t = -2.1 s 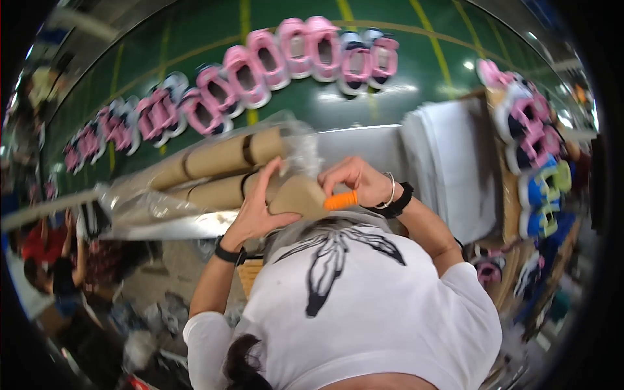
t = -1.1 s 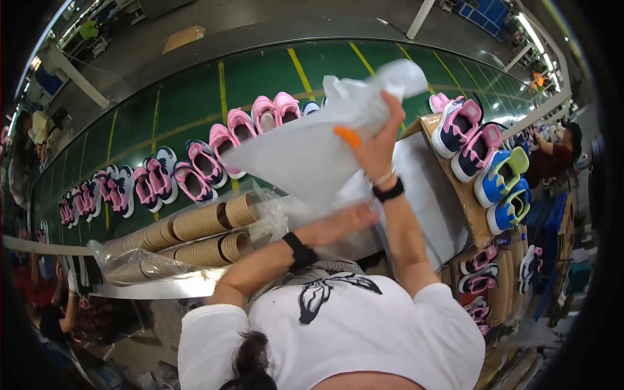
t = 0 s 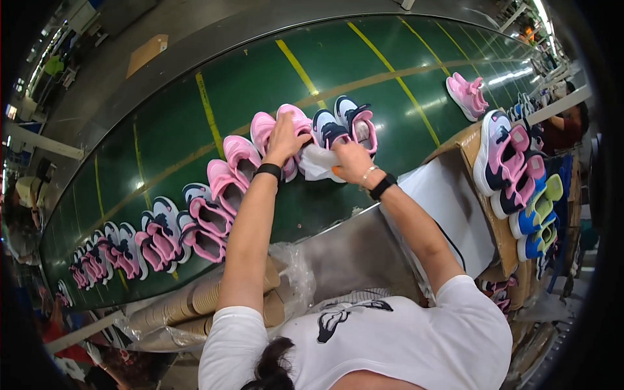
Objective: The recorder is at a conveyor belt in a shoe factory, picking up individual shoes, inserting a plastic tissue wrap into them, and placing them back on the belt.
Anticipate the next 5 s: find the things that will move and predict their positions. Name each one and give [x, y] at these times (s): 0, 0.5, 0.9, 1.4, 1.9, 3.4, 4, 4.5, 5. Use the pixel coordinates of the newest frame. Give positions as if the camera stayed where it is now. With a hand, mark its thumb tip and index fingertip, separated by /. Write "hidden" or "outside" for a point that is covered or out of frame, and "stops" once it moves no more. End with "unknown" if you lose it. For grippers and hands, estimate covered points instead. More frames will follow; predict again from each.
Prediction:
white tissue sheet: [320, 162] [307, 146] [311, 134] stops
brown cardboard shoe insert: hidden hidden hidden [271, 282] [326, 312] hidden hidden hidden hidden
white tissue sheet: [449, 210] [449, 210] [449, 210] [449, 210] [425, 209] [264, 225] [258, 200] [255, 183] [242, 181]
pink sneaker: [297, 123] [298, 133] [310, 131] stops
pink sneaker: [226, 185] [226, 185] [226, 185] [226, 185] [226, 185] [226, 185] [225, 168] [237, 171] [237, 167]
left hand: [302, 132]/[293, 115] [303, 133]/[300, 129] [263, 175]/[266, 159] [268, 298]/[256, 272] [328, 318]/[333, 296] [239, 239]/[233, 227] [241, 171]/[233, 161] [242, 172]/[239, 165] [217, 323]/[208, 312]
right hand: [338, 163]/[337, 152] [316, 145]/[314, 127] [314, 161]/[313, 147] [279, 284]/[279, 283] [436, 222]/[437, 210] [278, 263]/[285, 235] [247, 189]/[249, 170] [261, 220]/[257, 197] [255, 303]/[258, 297]

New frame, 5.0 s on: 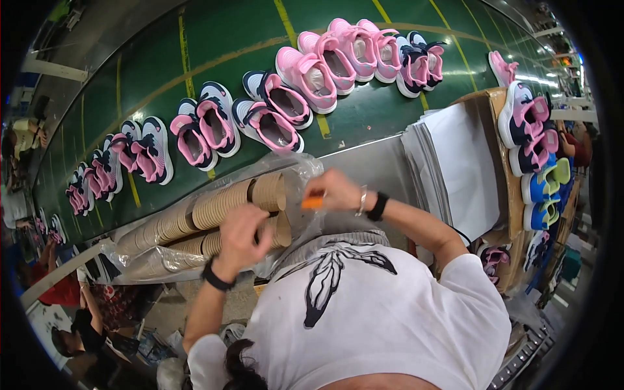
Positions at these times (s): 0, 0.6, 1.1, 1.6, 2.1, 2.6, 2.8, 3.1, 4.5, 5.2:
brown cardboard shoe insert: [281, 230] [276, 238] [354, 181] hidden hidden hidden hidden hidden hidden hidden
white tissue sheet: [460, 166] [460, 166] [426, 151] [388, 145] [373, 115] [355, 77] [353, 69] [344, 80] hidden hidden
pink sneaker: [329, 61] [329, 61] [329, 61] [329, 61] [329, 61] [329, 61] [329, 61] [329, 61] [340, 50] [355, 43]
left hand: [272, 219]/[269, 202] [282, 249]/[264, 215] [350, 194]/[348, 173] [384, 226]/[399, 214] [382, 133]/[375, 103] [353, 104]/[336, 75] [353, 106]/[350, 97] [345, 99]/[350, 83] [292, 58]/[287, 31] [249, 249]/[228, 195]
right hand: [308, 203]/[310, 197] [294, 245]/[296, 239] [446, 145]/[444, 141] [381, 131]/[417, 76] [389, 108]/[406, 90] [364, 110]/[384, 78] [381, 93]/[393, 73] [355, 111]/[371, 78] [340, 45]/[341, 32] [260, 215]/[262, 219]

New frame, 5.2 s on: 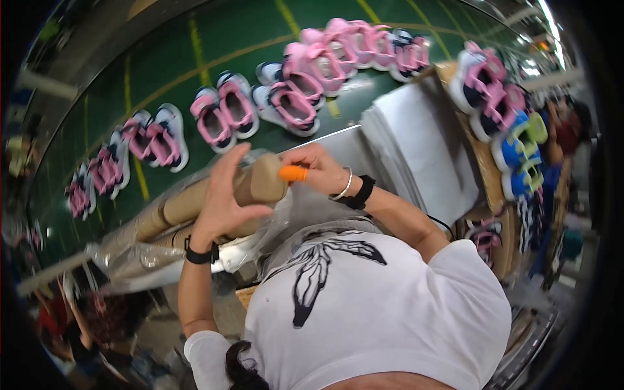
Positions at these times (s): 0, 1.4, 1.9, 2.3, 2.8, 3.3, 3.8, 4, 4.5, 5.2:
white tissue sheet: [429, 146] [385, 107] [358, 142] [318, 102] [300, 100] [301, 96] [303, 93] [303, 93] hidden hidden
brown cardboard shoe insert: hidden [332, 188] [332, 188] [332, 188] [332, 188] [332, 188] [324, 188] [310, 175] hidden hidden
white tissue sheet: hidden hidden [424, 150] [424, 150] [424, 150] [424, 150] [424, 150] [404, 133] [317, 133] [288, 135]
navy and pink sneaker: [287, 108] [287, 108] [287, 108] [287, 108] [292, 98] [279, 89] [293, 88] stops
left hand: [269, 209]/[253, 155] [379, 209]/[391, 180] [353, 148]/[350, 125] [296, 114]/[287, 104] [286, 94]/[282, 89] [293, 97]/[293, 89] [323, 215]/[322, 201] [313, 186]/[307, 172] [320, 196]/[322, 173] [292, 150]/[294, 128]
right hand: [281, 173]/[282, 178] [363, 104]/[420, 58] [345, 114]/[359, 104] [328, 127]/[340, 98] [299, 111]/[300, 89] [307, 137]/[302, 115] [407, 146]/[406, 135] [411, 127]/[407, 121] [308, 122]/[297, 65] [294, 123]/[308, 116]

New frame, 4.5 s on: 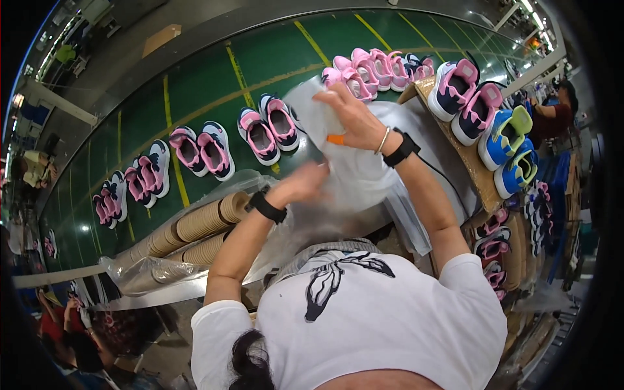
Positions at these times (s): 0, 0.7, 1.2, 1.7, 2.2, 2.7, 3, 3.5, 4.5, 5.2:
white tissue sheet: hidden hidden hidden hidden hidden hidden [267, 125] [230, 128] stops
white tissue sheet: [336, 146] [316, 145] [281, 140] [266, 134] [248, 140] [231, 146] [222, 149] [195, 153] stops
white tissue sheet: hidden [416, 169] [416, 169] [416, 169] [416, 169] [416, 169] [416, 169] [416, 169] [404, 173] [311, 182]
navy and pink sneaker: [324, 99] [324, 99] [324, 99] [324, 99] [324, 99] [327, 92] [286, 104] [248, 117] stops
navy and pink sneaker: [316, 116] [316, 116] [316, 116] [316, 116] [316, 116] [320, 113] [263, 122] [221, 131] stops
navy and pink sneaker: [279, 122] [279, 122] [279, 122] [279, 122] [279, 122] [286, 114] [239, 129] [195, 141] stops
navy and pink sneaker: [258, 136] [258, 136] [258, 136] [255, 129] [247, 116] [255, 117] [209, 134] [167, 158] stops
left hand: [341, 198]/[341, 181] [319, 156]/[320, 141] [252, 128]/[244, 117] [264, 123]/[259, 121] [268, 125]/[262, 124] [295, 151]/[292, 137] [249, 161]/[244, 156] [206, 236]/[199, 227] [265, 244]/[266, 236] [290, 202]/[307, 180]
right hand: [330, 136]/[321, 93] [320, 134]/[330, 129] [289, 152]/[299, 134] [265, 140]/[270, 125] [269, 165]/[272, 145] [338, 114]/[340, 108] [279, 121]/[287, 119] [237, 208]/[240, 202] [390, 148]/[391, 141] [286, 109]/[279, 67]

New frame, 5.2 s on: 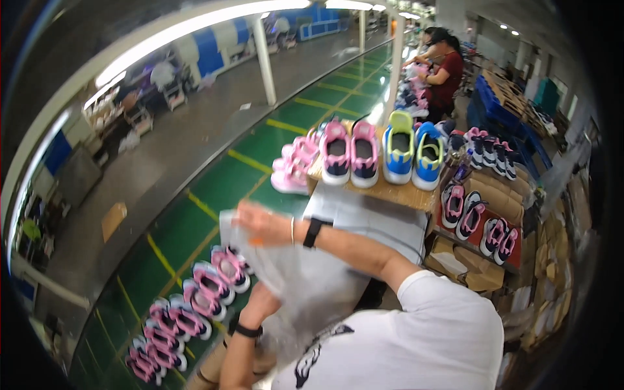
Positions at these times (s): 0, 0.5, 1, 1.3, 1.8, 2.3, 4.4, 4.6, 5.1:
white tissue sheet: [293, 278] [255, 251] [235, 248] [246, 249] [236, 244] [225, 239] stops
white tissue sheet: hidden [365, 221] [365, 221] [365, 221] [365, 221] [365, 221] [234, 260] [240, 245] [228, 287]
navy and pink sneaker: [231, 267] [231, 267] [231, 267] [234, 237] [240, 246] [232, 234] stops
left hand: [290, 299]/[292, 279] [263, 258]/[257, 250] [241, 254]/[232, 248] [236, 242]/[230, 234] [233, 244]/[234, 239] [195, 333]/[194, 328] [229, 294]/[238, 280] [227, 301]/[222, 294] [216, 299]/[220, 287]
right hand: [249, 241]/[231, 217] [256, 248]/[257, 217] [256, 264]/[245, 243] [264, 248]/[260, 245] [251, 248]/[248, 232] [251, 310]/[248, 306] [234, 260]/[255, 227] [243, 250]/[261, 224] [227, 287]/[243, 255]

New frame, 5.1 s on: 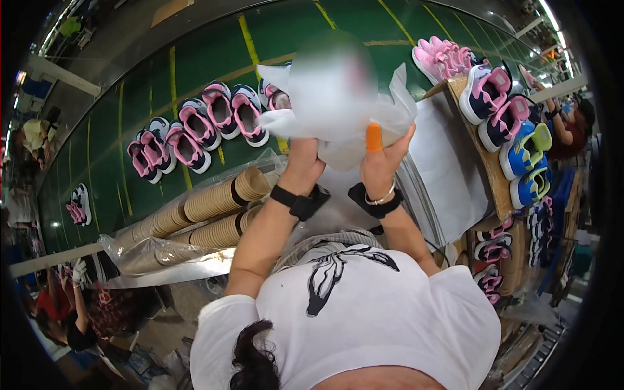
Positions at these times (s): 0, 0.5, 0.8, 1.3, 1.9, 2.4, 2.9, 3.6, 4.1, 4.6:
white tissue sheet: [341, 117] [326, 139] [317, 97] [310, 95] [313, 81] [313, 81] [313, 81] [313, 81] [313, 81] hidden
brown cardboard shoe insert: hidden hidden hidden hidden hidden hidden hidden [226, 236] [283, 243] hidden
white tissue sheet: [449, 171] [449, 171] [449, 171] [449, 171] [449, 171] [449, 171] [449, 171] [449, 171] [449, 171] [320, 165]
navy and pink sneaker: [299, 87] [299, 87] [299, 87] [306, 87] [312, 82] [312, 82] [312, 82] [312, 82] [312, 82] hidden
left hand: [327, 120]/[333, 110] [334, 143]/[321, 113] [304, 92]/[296, 78] [299, 82]/[296, 78] [265, 43]/[260, 39] [267, 50]/[265, 46] [273, 98]/[274, 101] [231, 251]/[218, 226] [284, 259]/[292, 239] [323, 172]/[317, 147]
right hand: [367, 118]/[399, 102] [322, 117]/[334, 97] [330, 114]/[334, 94] [310, 99]/[316, 78] [285, 104]/[289, 88] [263, 161]/[261, 142] [261, 217]/[255, 189] [236, 242]/[237, 237] [403, 155]/[407, 136] [311, 145]/[315, 110]

